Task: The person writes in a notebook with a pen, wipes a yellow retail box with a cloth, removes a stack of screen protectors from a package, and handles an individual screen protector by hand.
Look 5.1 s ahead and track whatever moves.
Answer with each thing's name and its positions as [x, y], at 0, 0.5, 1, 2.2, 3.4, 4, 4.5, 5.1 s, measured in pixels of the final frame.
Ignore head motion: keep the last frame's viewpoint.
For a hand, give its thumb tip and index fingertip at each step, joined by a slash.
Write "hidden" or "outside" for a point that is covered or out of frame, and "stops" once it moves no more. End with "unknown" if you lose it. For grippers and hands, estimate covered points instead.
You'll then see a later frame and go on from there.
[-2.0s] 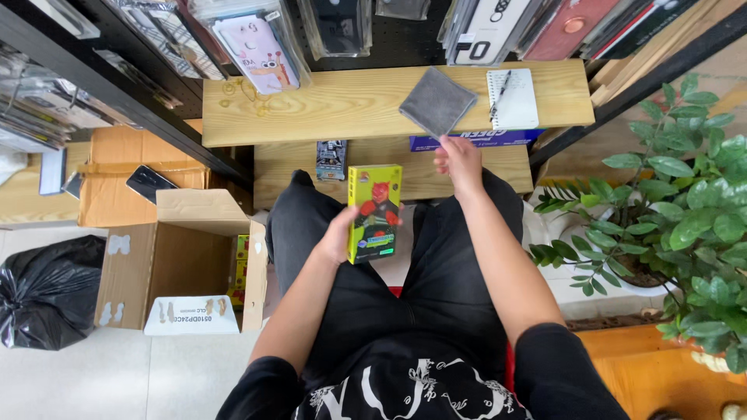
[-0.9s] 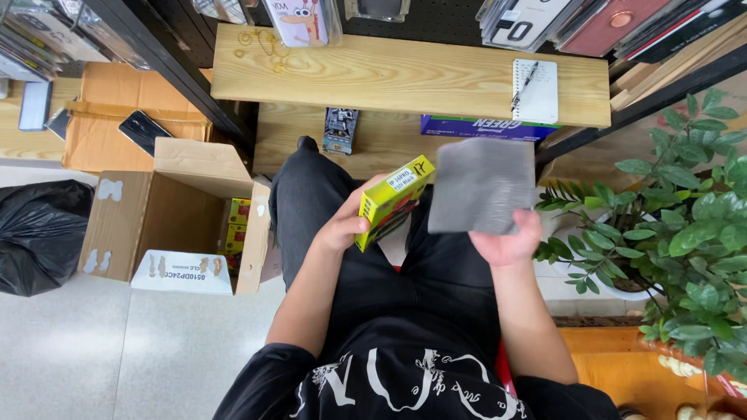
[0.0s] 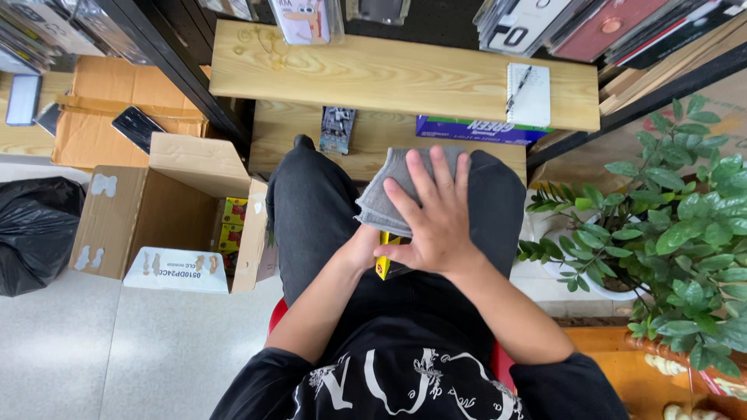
yellow retail box: [391, 239] [376, 179] [389, 206] [377, 180] [353, 179] [411, 230] [392, 209] [374, 188]
gray cleaning cloth: [403, 190] [381, 226] [422, 200] [395, 224] [420, 237] [459, 180] [424, 214] [403, 215]
left hand: [371, 181]/[406, 173] [342, 164]/[387, 157] [383, 182]/[383, 157] [342, 167]/[384, 157] [335, 179]/[328, 146] [390, 217]/[401, 181] [376, 198]/[374, 161] [346, 171]/[353, 154]
right hand: [370, 254]/[383, 182] [370, 260]/[364, 236] [417, 213]/[412, 187] [386, 261]/[382, 226] [435, 254]/[423, 224] [484, 205]/[464, 157] [420, 237]/[426, 192] [401, 226]/[387, 197]

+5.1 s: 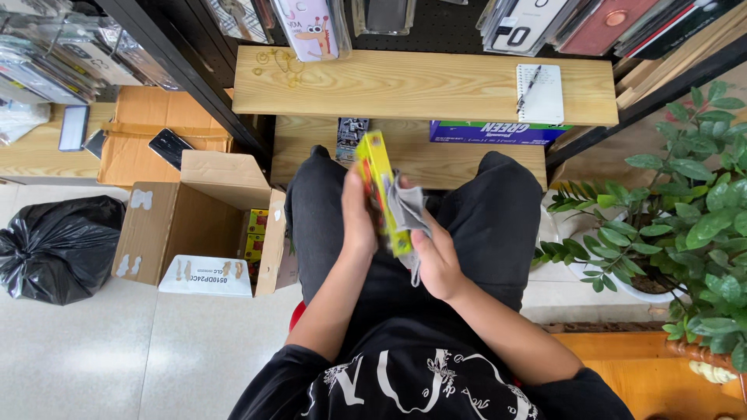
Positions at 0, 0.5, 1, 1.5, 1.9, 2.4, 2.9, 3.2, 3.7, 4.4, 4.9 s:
yellow retail box: [383, 192] [379, 193] [398, 218] [386, 239] [369, 197] [384, 193] [395, 223] [402, 184] [372, 205] [339, 197] [349, 194]
gray cleaning cloth: [410, 217] [383, 239] [428, 142] [378, 202] [376, 259] [466, 208] [414, 194] [393, 240] [436, 176] [375, 215] [377, 233]
left hand: [357, 178]/[363, 162] [337, 177]/[374, 144] [362, 174]/[403, 163] [354, 175]/[393, 151] [324, 167]/[364, 145] [384, 232]/[376, 159] [399, 260]/[402, 192] [391, 230]/[393, 174] [321, 189]/[366, 152] [294, 187]/[320, 176] [299, 192]/[317, 182]
right hand: [409, 228]/[395, 200] [376, 291]/[353, 257] [448, 139]/[435, 116] [371, 235]/[361, 186] [391, 270]/[357, 255] [488, 231]/[476, 221] [430, 212]/[408, 171] [414, 273]/[380, 237] [460, 168]/[445, 165] [368, 244]/[366, 212] [363, 263]/[354, 236]

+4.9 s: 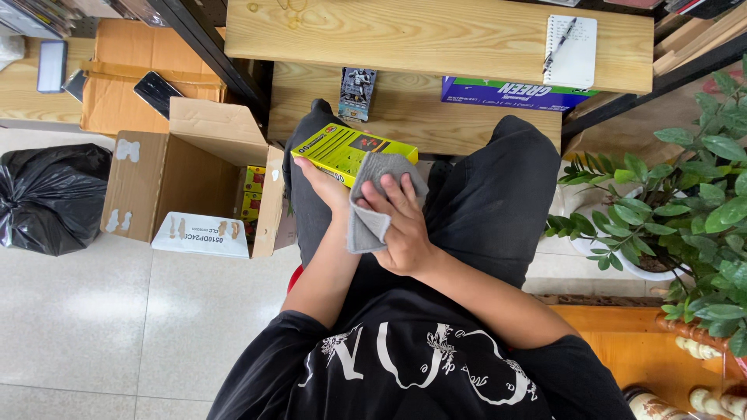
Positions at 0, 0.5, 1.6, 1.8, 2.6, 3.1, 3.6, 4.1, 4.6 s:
yellow retail box: [353, 155] [345, 159] [426, 186] [416, 170] [391, 158] [392, 158] [391, 162] [404, 153] [414, 179]
gray cleaning cloth: [383, 201] [431, 163] [463, 142] [457, 147] [527, 44] [509, 40] stops
left hand: [297, 150]/[317, 140] [288, 144]/[317, 120] [424, 231]/[429, 151] [423, 213]/[412, 135] [389, 153]/[375, 110] [390, 158]/[377, 115] [398, 164]/[379, 118] [427, 180]/[386, 113] [410, 204]/[408, 152]
right hand: [365, 232]/[357, 202] [449, 150]/[433, 147] [480, 137]/[453, 138] [486, 127]/[470, 128] [553, 46]/[529, 38] [506, 60]/[500, 66] [524, 72]/[516, 79] [421, 184]/[416, 143] [427, 186]/[440, 137]

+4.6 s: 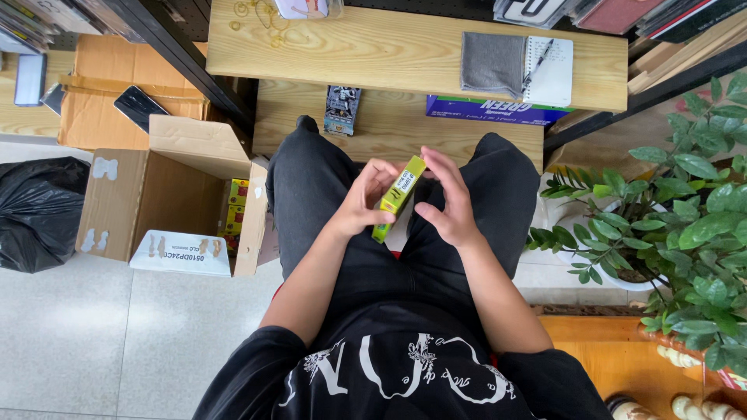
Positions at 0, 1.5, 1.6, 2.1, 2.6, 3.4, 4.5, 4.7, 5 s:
yellow retail box: [399, 196] [390, 183] [391, 184] [387, 186] [395, 186] [404, 189] [401, 181] [391, 182] [361, 175]
left hand: [395, 221]/[393, 169] [419, 191]/[405, 160] [418, 191]/[407, 160] [413, 196]/[412, 159] [414, 203]/[400, 153] [420, 207]/[403, 157] [415, 199]/[377, 150] [418, 186]/[411, 150] [388, 182]/[416, 146]
right hand: [413, 204]/[425, 155] [419, 203]/[424, 179] [421, 203]/[426, 178] [437, 201]/[430, 176] [420, 197]/[427, 161] [415, 216]/[417, 207] [418, 231]/[421, 215] [443, 190]/[446, 168] [422, 167]/[412, 152]

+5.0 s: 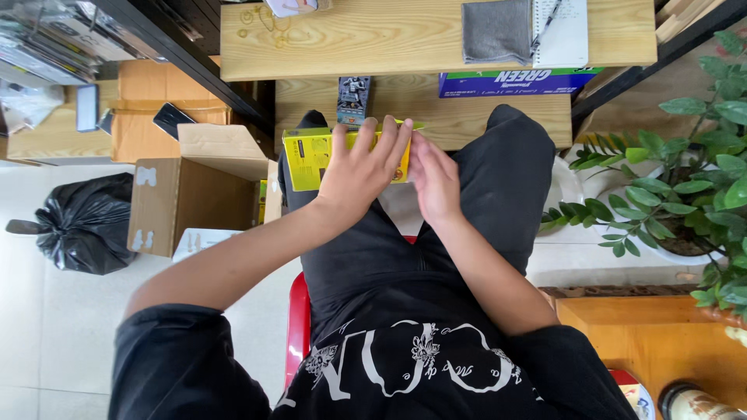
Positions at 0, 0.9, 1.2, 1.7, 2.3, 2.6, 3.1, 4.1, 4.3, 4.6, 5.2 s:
yellow retail box: [347, 155] [303, 110] [305, 94] [354, 84] [327, 57] [323, 42] stops
stack of screen protectors in white sleeves: hidden [406, 138] [447, 102] [489, 81] [471, 84] [467, 94] [429, 71] [410, 31] stops
left hand: [386, 164]/[405, 123] [344, 118]/[372, 84] [320, 128]/[321, 47] [340, 65]/[341, 56] [350, 49]/[324, 33] [352, 28]/[318, 21] [416, 66]/[450, 75] [399, 39]/[402, 35] [405, 33]/[406, 27] [391, 24]/[397, 34] [395, 25]/[398, 32]
right hand: [418, 145]/[408, 131] [428, 136]/[428, 127] [478, 105]/[468, 94] [517, 74]/[509, 81] [499, 79]/[495, 80] [495, 88]/[492, 87] [428, 55]/[433, 27] [426, 33]/[429, 28] [423, 30]/[427, 27] [425, 25]/[426, 24] [417, 28]/[416, 23]

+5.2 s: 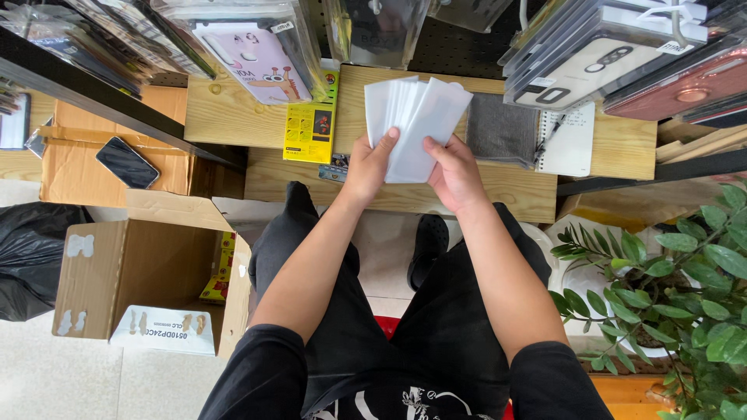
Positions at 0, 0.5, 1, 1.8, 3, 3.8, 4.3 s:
stack of screen protectors in white sleeves: [412, 129] [410, 124] [408, 123] [397, 137] [363, 111] [362, 109] [362, 105]
single screen protector in white sleeve: hidden hidden hidden hidden [400, 121] [447, 115] [424, 119]
left hand: [400, 128]/[402, 130] [423, 145]/[387, 101] [426, 146]/[380, 100] [399, 122]/[389, 118] [395, 141]/[362, 110] [383, 146]/[371, 114] [395, 114]/[399, 109]
right hand: [425, 136]/[423, 125] [405, 137]/[419, 121] [395, 138]/[419, 119] [408, 143]/[408, 148] [404, 129]/[401, 134] [454, 121]/[444, 128] [425, 132]/[423, 129]

